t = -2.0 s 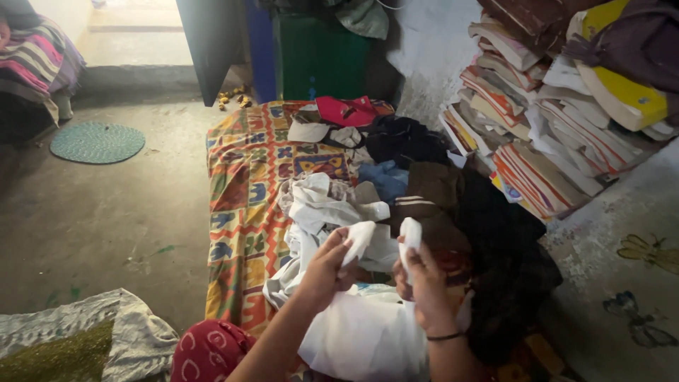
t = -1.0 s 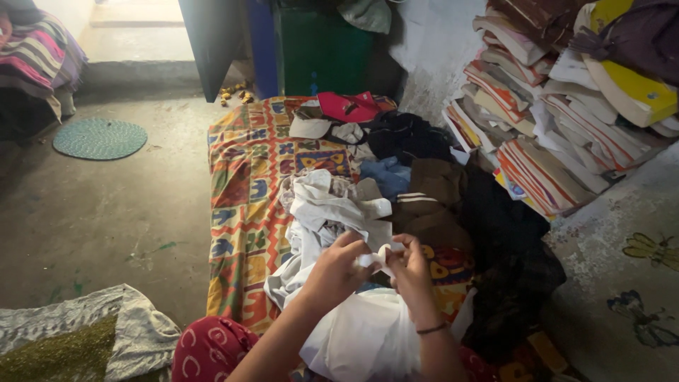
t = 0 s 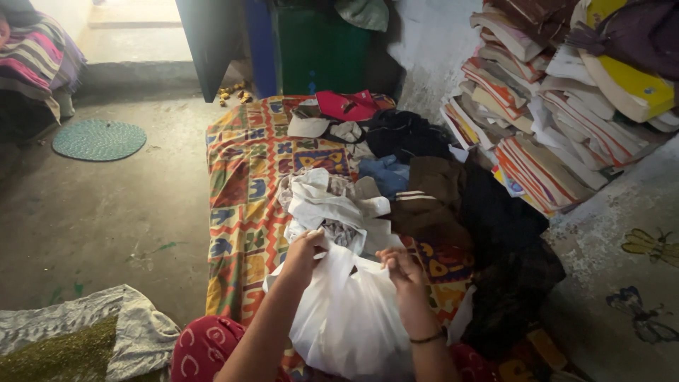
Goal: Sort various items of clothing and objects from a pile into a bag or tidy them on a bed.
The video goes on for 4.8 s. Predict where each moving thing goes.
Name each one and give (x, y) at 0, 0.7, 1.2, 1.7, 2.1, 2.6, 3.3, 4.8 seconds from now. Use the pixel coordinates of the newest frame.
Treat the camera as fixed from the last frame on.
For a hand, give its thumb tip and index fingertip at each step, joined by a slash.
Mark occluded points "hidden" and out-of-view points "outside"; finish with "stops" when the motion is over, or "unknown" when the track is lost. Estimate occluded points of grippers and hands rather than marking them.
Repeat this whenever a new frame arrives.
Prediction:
left hand: (321, 230)/(324, 235) (283, 238)/(283, 242) (286, 235)/(287, 239) (285, 238)/(286, 242) (313, 248)/(302, 247) (325, 253)/(329, 253) (320, 250)/(314, 242) (318, 251)/(315, 242)
right hand: (387, 260)/(382, 265) (453, 264)/(449, 267) (410, 257)/(402, 266) (331, 325)/(340, 292) (353, 295)/(358, 293) (375, 271)/(379, 268) (342, 291)/(355, 268) (421, 245)/(410, 257)

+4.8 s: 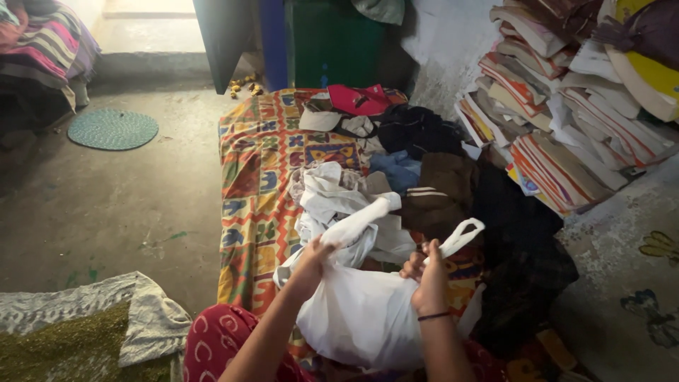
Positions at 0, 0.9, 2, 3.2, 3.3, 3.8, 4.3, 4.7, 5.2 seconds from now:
white plastic carrier bag: (361, 313) (359, 305) (365, 318) (364, 330) (362, 330) (364, 330) (367, 326) stops
left hand: (331, 243)/(328, 235) (303, 218)/(311, 219) (295, 217)/(322, 233) (339, 292)/(338, 286) (353, 275)/(353, 267) (368, 244)/(364, 246) (357, 250)/(358, 242) (362, 235)/(363, 253) (352, 257)/(374, 235)
right hand: (436, 240)/(424, 252) (398, 253)/(443, 229) (400, 249)/(409, 226) (401, 258)/(413, 227) (400, 260)/(412, 229) (363, 289)/(360, 270) (407, 268)/(412, 253) (412, 272)/(415, 253) (417, 264)/(425, 247)

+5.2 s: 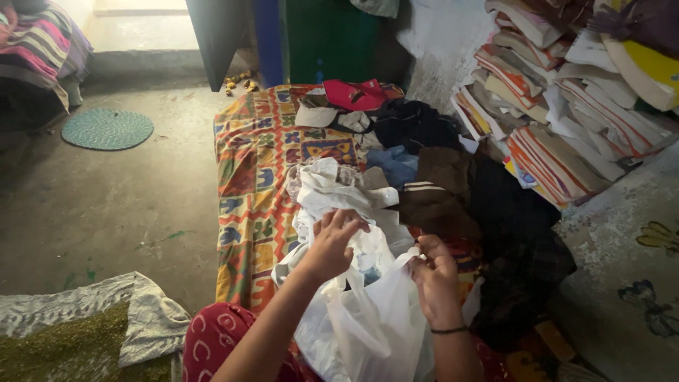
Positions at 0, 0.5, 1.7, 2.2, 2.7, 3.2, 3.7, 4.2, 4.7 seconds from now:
left hand: (345, 254)/(366, 231) (371, 252)/(373, 247) (380, 226)/(386, 218) (379, 224)/(388, 227) (370, 221)/(374, 228) (370, 224)/(383, 228) (399, 257)/(390, 255) (382, 245)/(381, 257) (374, 241)/(374, 246)
right hand: (411, 259)/(418, 241) (411, 257)/(418, 239) (411, 236)/(409, 224) (397, 229)/(391, 232) (404, 228)/(394, 233) (425, 250)/(427, 213) (404, 252)/(427, 218) (402, 246)/(430, 216) (415, 238)/(424, 219)

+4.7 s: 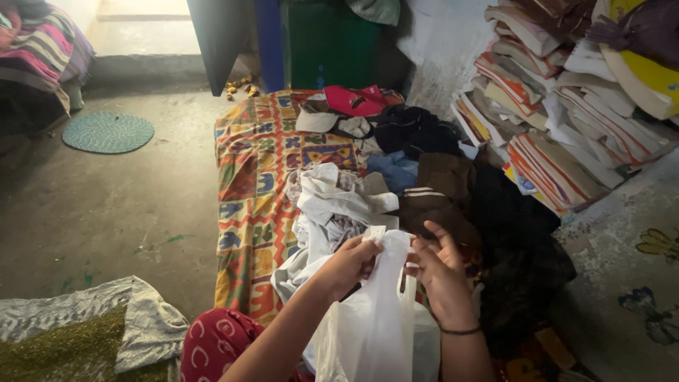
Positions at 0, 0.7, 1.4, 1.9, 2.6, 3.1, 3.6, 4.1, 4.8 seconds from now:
white plastic carrier bag: (377, 327) (373, 328) (371, 330) (370, 331) (370, 334) (372, 334) (369, 329) (370, 329) (364, 331)
left hand: (378, 246)/(378, 250) (361, 220)/(374, 246) (396, 249)/(394, 257) (381, 240)/(379, 245) (390, 262)/(387, 250) (389, 248)/(381, 249) (380, 238)/(372, 243) (356, 240)/(346, 242) (341, 250)/(361, 242)
right hand: (419, 244)/(428, 225) (420, 250)/(430, 239) (401, 252)/(415, 236) (395, 262)/(396, 240) (397, 259)/(389, 258) (398, 267)/(403, 248) (395, 270)/(393, 264) (400, 295)/(404, 298) (411, 270)/(411, 253)

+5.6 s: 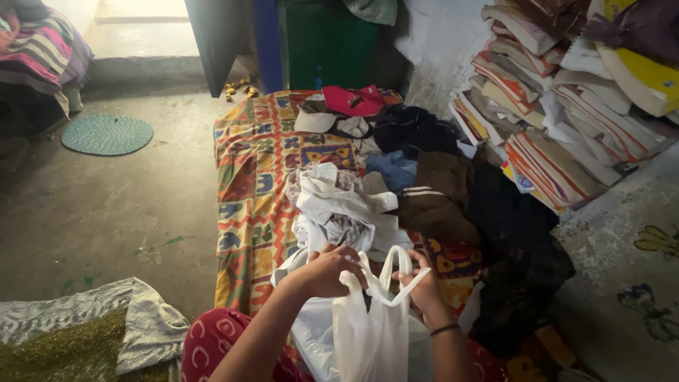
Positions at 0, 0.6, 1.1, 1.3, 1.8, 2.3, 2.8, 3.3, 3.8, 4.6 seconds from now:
left hand: (342, 294)/(363, 289) (324, 227)/(322, 230) (360, 303)/(368, 277) (359, 265)/(364, 251) (364, 228)/(364, 222) (358, 230)/(368, 236) (385, 264)/(389, 262) (387, 262)/(394, 250) (381, 255)/(386, 251) (384, 258)/(382, 247)
right hand: (397, 277)/(405, 254) (445, 243)/(433, 237) (461, 236)/(441, 223) (457, 240)/(428, 236) (363, 273)/(364, 263) (426, 238)/(401, 234) (388, 247)/(402, 248) (397, 255)/(396, 243) (394, 252)/(390, 247) (400, 258)/(406, 232)

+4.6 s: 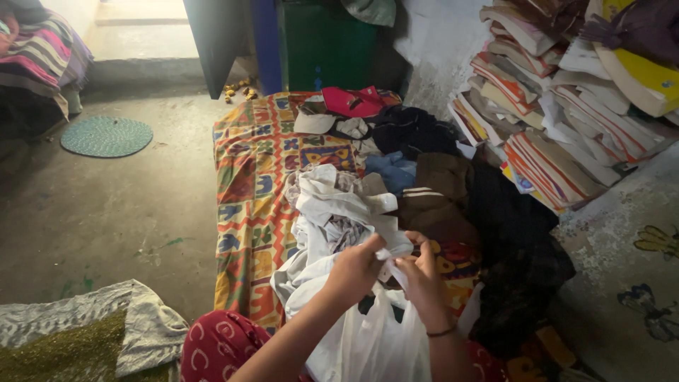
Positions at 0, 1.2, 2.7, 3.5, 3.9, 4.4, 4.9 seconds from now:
white plastic carrier bag: (371, 337) (357, 328) (357, 337) (359, 341) (356, 339) (350, 329) (350, 334)
left hand: (385, 260)/(383, 249) (315, 241)/(314, 231) (375, 274)/(366, 272) (366, 273)/(354, 274) (355, 255)/(347, 275) (314, 242)/(310, 249) (320, 263)/(320, 275)
right hand: (401, 260)/(407, 234) (407, 267)/(407, 277) (378, 262)/(374, 259) (376, 276)/(375, 259) (362, 279)/(363, 274) (373, 282)/(370, 289) (364, 304)/(368, 274)

